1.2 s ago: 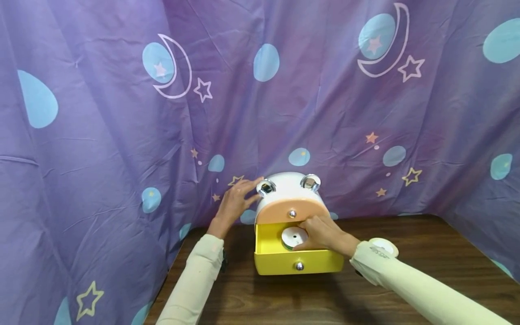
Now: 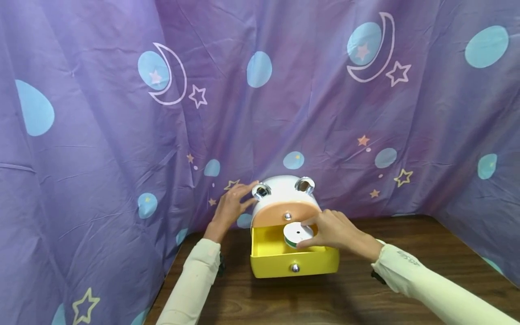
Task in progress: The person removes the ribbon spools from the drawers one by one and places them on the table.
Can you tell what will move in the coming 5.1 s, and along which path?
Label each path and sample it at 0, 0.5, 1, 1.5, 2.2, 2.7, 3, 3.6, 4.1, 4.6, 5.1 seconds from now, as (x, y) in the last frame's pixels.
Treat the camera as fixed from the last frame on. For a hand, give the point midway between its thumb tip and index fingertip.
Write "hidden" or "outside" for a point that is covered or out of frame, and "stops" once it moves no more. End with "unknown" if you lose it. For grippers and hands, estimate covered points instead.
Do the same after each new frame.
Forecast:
white spool of green ribbon: (298, 234) (315, 222) (349, 218) (369, 223) (390, 237) (408, 259) (407, 268) (398, 266) (397, 267) stops
right hand: (305, 235) (322, 222) (354, 220) (374, 224) (395, 237) (413, 256) (410, 265) (402, 265) (401, 265) (398, 252) (388, 240)

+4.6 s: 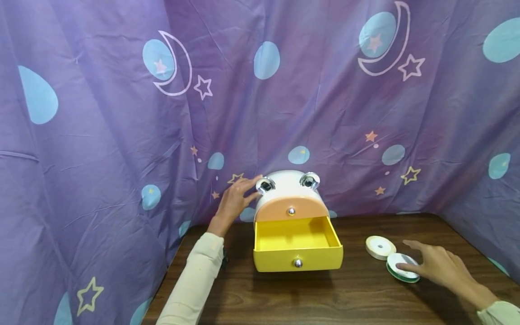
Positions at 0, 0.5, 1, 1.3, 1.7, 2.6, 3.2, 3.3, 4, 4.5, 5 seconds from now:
right hand: (403, 251) (393, 238) (380, 233) (367, 232) (357, 234) (338, 239) (321, 250) (317, 253) (304, 265) (304, 262) (303, 260)

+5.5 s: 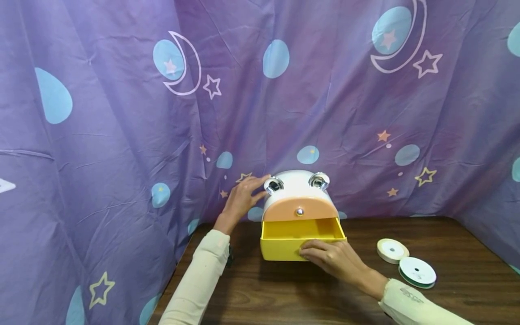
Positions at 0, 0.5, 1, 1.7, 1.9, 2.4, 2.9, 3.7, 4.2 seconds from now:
yellow drawer: (303, 243) (303, 235) (302, 232) stops
right hand: (308, 252) (308, 241) (307, 234) (307, 231) (307, 232) (310, 244) (307, 250) stops

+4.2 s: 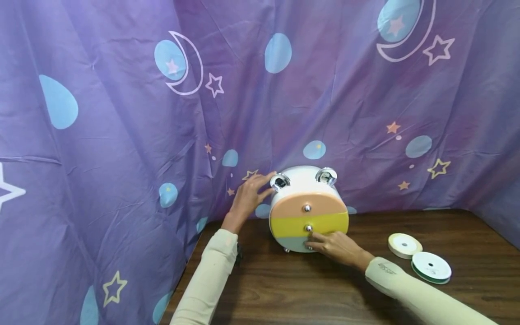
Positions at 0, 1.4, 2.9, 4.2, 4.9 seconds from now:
pale green drawer: (308, 245) (312, 258) (315, 270) stops
right hand: (316, 244) (321, 266) (322, 285) (316, 257) (317, 257)

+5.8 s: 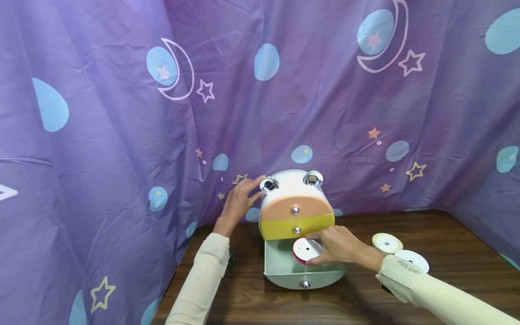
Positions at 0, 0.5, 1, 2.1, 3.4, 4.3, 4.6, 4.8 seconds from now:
white spool of red ribbon: (308, 250) (318, 246) (343, 235) (379, 254) (383, 266) stops
right hand: (311, 251) (320, 245) (346, 233) (380, 253) (384, 266) (389, 266) (387, 264) (385, 257)

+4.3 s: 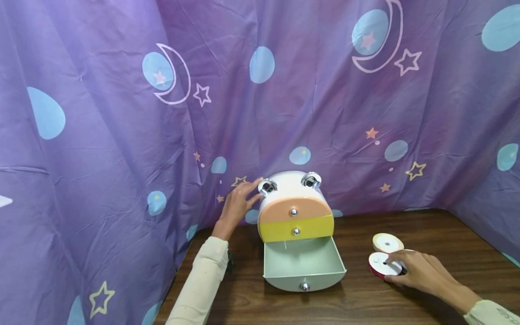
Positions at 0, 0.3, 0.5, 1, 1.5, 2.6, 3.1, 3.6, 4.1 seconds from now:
right hand: (389, 267) (388, 265) (385, 258) (373, 244) (361, 242) (323, 268) (314, 285) (312, 283) (311, 280)

